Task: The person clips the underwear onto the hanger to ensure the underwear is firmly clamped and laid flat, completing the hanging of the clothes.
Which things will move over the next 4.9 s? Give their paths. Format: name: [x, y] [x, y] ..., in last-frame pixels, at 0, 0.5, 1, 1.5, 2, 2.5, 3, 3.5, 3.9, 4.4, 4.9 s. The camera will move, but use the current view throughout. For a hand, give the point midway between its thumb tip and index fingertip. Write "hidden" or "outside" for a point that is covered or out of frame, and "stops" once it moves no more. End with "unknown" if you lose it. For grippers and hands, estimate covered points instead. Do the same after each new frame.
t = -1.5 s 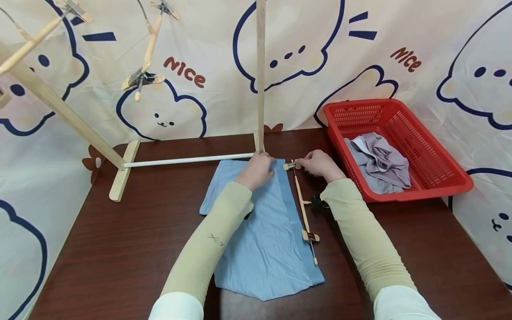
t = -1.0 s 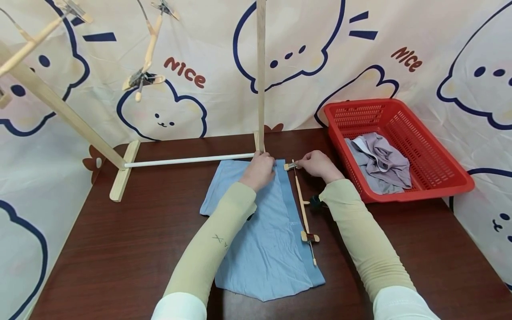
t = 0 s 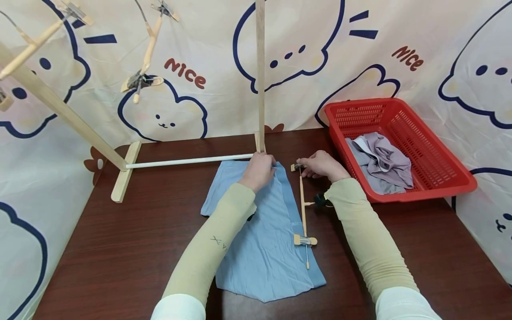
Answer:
right hand: [295, 167] [293, 165] [293, 167] [293, 165] [291, 162] [289, 161] [288, 160] [286, 161] [284, 162] stops

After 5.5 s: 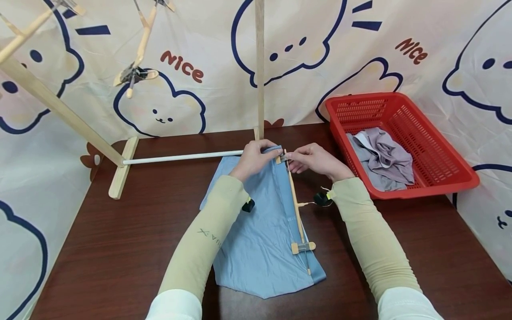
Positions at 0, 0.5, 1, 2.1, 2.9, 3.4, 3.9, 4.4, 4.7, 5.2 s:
light blue underwear: [264, 224] [262, 223] [262, 224] [260, 239] [260, 239] [260, 239] [260, 239] [260, 239] [260, 239] [260, 247]
wooden clip hanger: [297, 205] [297, 202] [297, 201] [296, 201] [297, 201] [297, 201] [297, 201] [298, 201] [302, 198] [309, 201]
left hand: [275, 150] [270, 151] [272, 162] [278, 178] [282, 204] [282, 226] [285, 237] [285, 238] [285, 237] [293, 228]
right hand: [282, 160] [285, 159] [289, 156] [292, 157] [298, 178] [308, 207] [307, 229] [307, 236] [312, 231] [319, 235]

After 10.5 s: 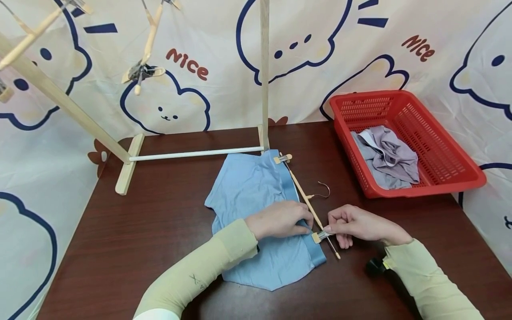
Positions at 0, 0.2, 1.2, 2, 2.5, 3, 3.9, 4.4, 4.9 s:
light blue underwear: [265, 240] [266, 238] [265, 239] [268, 241] [270, 218] [274, 215] [270, 193] [271, 171] [271, 154]
wooden clip hanger: [306, 198] [305, 198] [304, 195] [308, 193] [310, 189] [306, 183] [289, 159] [281, 138] [278, 118]
left hand: [304, 232] [305, 229] [305, 227] [309, 220] [291, 216] [284, 212] [220, 158] [166, 133] [108, 122]
right hand: [327, 233] [326, 234] [311, 221] [308, 209] [308, 208] [308, 206] [294, 186] [288, 167] [286, 147]

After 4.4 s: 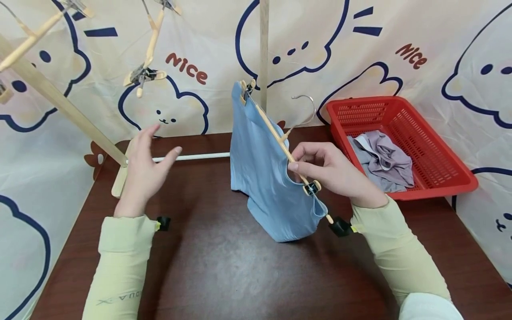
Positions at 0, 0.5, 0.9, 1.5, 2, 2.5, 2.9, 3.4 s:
light blue underwear: [270, 173] [270, 157] [265, 142] [264, 126] [258, 118] [253, 109] [246, 99] [242, 93]
wooden clip hanger: [280, 141] [277, 121] [271, 103] [267, 66] [256, 46] [242, 30] [231, 18] [223, 9]
left hand: [165, 135] [107, 124] [79, 119] [77, 111] [68, 111] stops
right hand: [287, 169] [285, 150] [281, 132] [280, 98] [269, 78] [253, 60] [242, 44] [231, 32]

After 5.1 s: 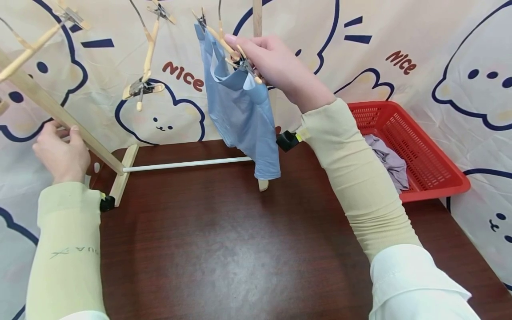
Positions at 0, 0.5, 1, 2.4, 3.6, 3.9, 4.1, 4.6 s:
left hand: [63, 122] [63, 123] [64, 126] [123, 122] [196, 151] [206, 157] [215, 162] [231, 177]
right hand: [229, 56] [245, 62] [249, 63] [302, 70] [352, 99] [358, 104] [361, 107] [365, 114]

